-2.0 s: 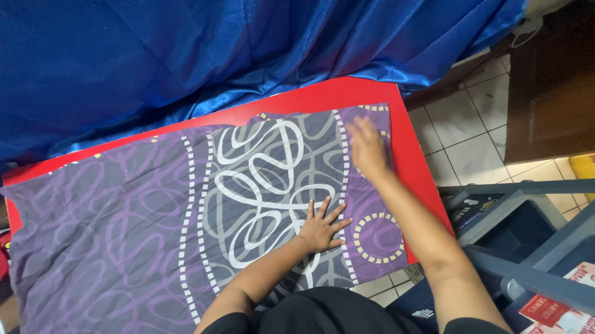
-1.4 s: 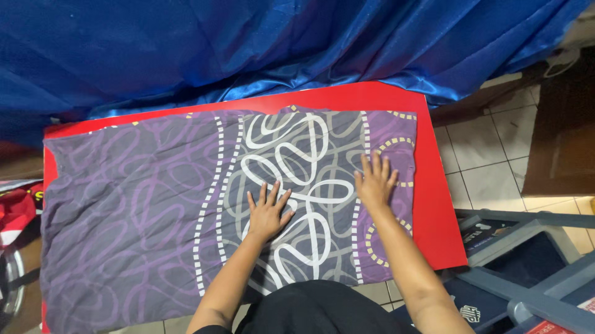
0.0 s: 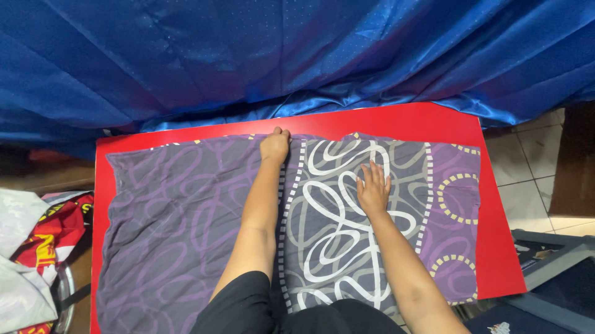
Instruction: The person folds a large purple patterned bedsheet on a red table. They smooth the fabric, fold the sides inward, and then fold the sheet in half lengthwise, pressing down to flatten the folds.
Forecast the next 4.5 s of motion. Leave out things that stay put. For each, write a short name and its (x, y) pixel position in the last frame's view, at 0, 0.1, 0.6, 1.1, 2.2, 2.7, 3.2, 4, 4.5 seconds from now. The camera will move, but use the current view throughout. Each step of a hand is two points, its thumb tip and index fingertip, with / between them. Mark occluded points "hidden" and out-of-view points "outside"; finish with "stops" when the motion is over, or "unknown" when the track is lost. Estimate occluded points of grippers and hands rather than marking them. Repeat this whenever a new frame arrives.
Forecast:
purple patterned bedsheet: (292, 221) (292, 220) (291, 220) (290, 228) (296, 252) (295, 253) (286, 241) (279, 236) (282, 237)
left hand: (288, 138)/(286, 133) (290, 135)/(286, 134) (286, 128)/(282, 113) (278, 248)/(275, 220) (284, 282)/(270, 258) (225, 258)/(212, 236) (186, 184)/(179, 178) (164, 177)/(161, 174) (157, 204)/(153, 195)
right hand: (358, 179)/(364, 166) (357, 179)/(363, 166) (358, 179)/(363, 165) (360, 177)/(365, 161) (338, 227)/(340, 208) (275, 228)/(273, 210) (277, 221)/(275, 205) (269, 205)/(271, 193) (232, 198)/(232, 181)

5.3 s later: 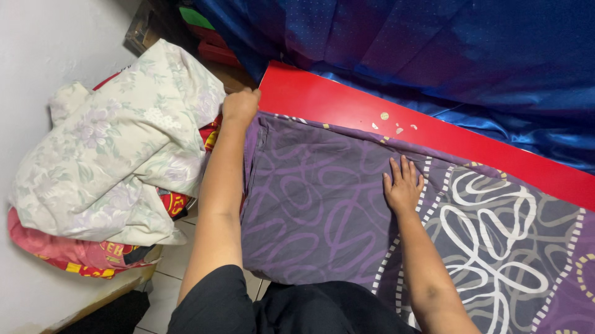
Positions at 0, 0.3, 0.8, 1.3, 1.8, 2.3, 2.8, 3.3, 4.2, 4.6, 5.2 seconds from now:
purple patterned bedsheet: (414, 227) (418, 225) (412, 224) (418, 220) (410, 232) (406, 234) (408, 236) (410, 217) (399, 208) (387, 208) (389, 217)
left hand: (256, 104)/(253, 97) (272, 122)/(257, 123) (262, 116)/(253, 114) (289, 173)/(277, 151) (325, 186)/(309, 158) (322, 174)/(309, 145) (310, 172)/(300, 145) (293, 180)/(281, 159) (297, 141)/(288, 120) (306, 143)/(300, 121) (410, 228)/(408, 207)
right hand: (384, 175)/(392, 159) (386, 174)/(394, 157) (383, 173)/(394, 156) (387, 170)/(399, 153) (399, 180)/(405, 163) (427, 225)/(443, 214) (397, 209)/(410, 195) (398, 201)/(412, 187) (400, 176)/(413, 162) (424, 256)/(442, 245) (509, 296)/(528, 290)

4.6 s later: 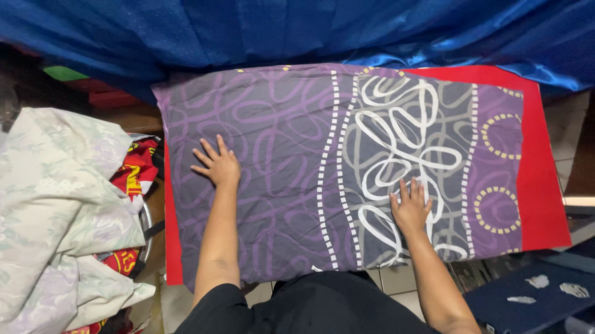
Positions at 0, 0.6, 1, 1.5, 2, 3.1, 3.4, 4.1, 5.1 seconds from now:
purple patterned bedsheet: (337, 172) (343, 178) (352, 173) (352, 170) (357, 164) (352, 174) (355, 173) (350, 181) (351, 182)
left hand: (237, 150)/(220, 133) (365, 178)/(355, 161) (382, 173)/(371, 152) (388, 167)/(377, 144) (392, 160)/(376, 138) (261, 216)/(244, 206) (244, 218)/(225, 206) (242, 211)/(223, 196) (201, 248)/(195, 249)
right hand: (390, 196)/(400, 179) (475, 193)/(487, 179) (494, 176)/(506, 165) (475, 155)/(483, 139) (470, 154)/(481, 138) (367, 197)/(366, 180) (335, 208)/(336, 187) (331, 202)/(332, 182) (304, 241)/(301, 221)

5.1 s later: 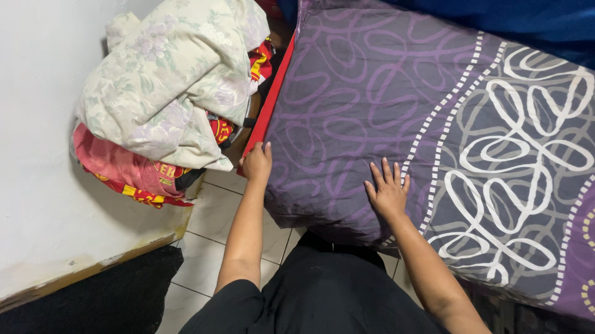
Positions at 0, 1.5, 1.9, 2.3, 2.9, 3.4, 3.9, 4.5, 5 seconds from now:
purple patterned bedsheet: (442, 148) (442, 164) (442, 158) (458, 159) (456, 155) (460, 154) (457, 158) (447, 164) (443, 163)
left hand: (269, 145)/(262, 145) (427, 218)/(435, 194) (439, 209)/(438, 187) (501, 244)/(514, 223) (512, 258)/(523, 235) (501, 266)/(516, 246) (468, 255)/(479, 237) (386, 206)/(389, 188) (369, 194)/(371, 177)
right hand: (365, 183)/(372, 164) (489, 243)/(504, 230) (542, 269)/(562, 261) (534, 259)/(551, 247) (568, 287)/(591, 281) (591, 316)/outside (527, 280)/(541, 268) (484, 252)/(499, 237) (469, 240)/(481, 225)

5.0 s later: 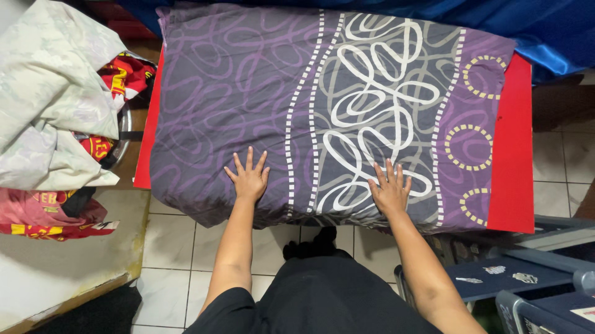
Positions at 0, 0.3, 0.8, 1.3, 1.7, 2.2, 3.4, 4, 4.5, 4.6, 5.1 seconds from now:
purple patterned bedsheet: (321, 119) (323, 115) (332, 106) (332, 98) (335, 95) (334, 95) (330, 95) (337, 101) (333, 99) (335, 97) (330, 103)
left hand: (269, 169)/(265, 153) (270, 161)/(267, 145) (280, 129)/(275, 114) (287, 94)/(282, 82) (290, 87)/(285, 76) (293, 88)/(286, 75) (383, 125)/(379, 103) (363, 134)/(361, 115) (272, 140)/(263, 122) (260, 141)/(250, 124) (246, 136)/(238, 116)
right hand: (369, 181)/(376, 164) (371, 171)/(378, 154) (378, 136)/(384, 120) (383, 102)/(389, 88) (385, 93)/(391, 80) (398, 98)/(400, 87) (440, 138)/(453, 124) (436, 133)/(446, 118) (328, 133)/(325, 123) (305, 137)/(302, 122) (279, 142)/(281, 123)

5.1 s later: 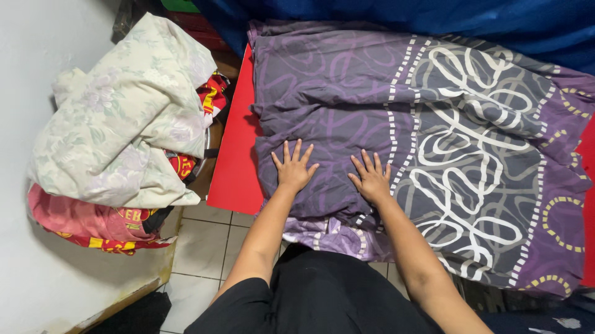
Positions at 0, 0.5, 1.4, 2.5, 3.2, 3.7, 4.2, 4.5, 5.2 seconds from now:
purple patterned bedsheet: (414, 147) (413, 147) (412, 142) (402, 162) (407, 153) (410, 150) (410, 147) (409, 148) (404, 145)
left hand: (317, 166)/(311, 145) (273, 127)/(258, 118) (276, 192)/(263, 187) (259, 208)/(254, 186) (253, 188)/(248, 183) (255, 184)/(250, 176) (309, 235)/(311, 228) (307, 228)/(303, 228) (258, 218)/(252, 204)
right hand: (349, 176)/(353, 157) (360, 186)/(357, 171) (337, 186)/(345, 168) (355, 256)/(348, 241) (385, 231)/(379, 211) (387, 224)/(390, 222) (392, 226)/(388, 216) (372, 230)/(362, 216) (374, 213)/(370, 210)

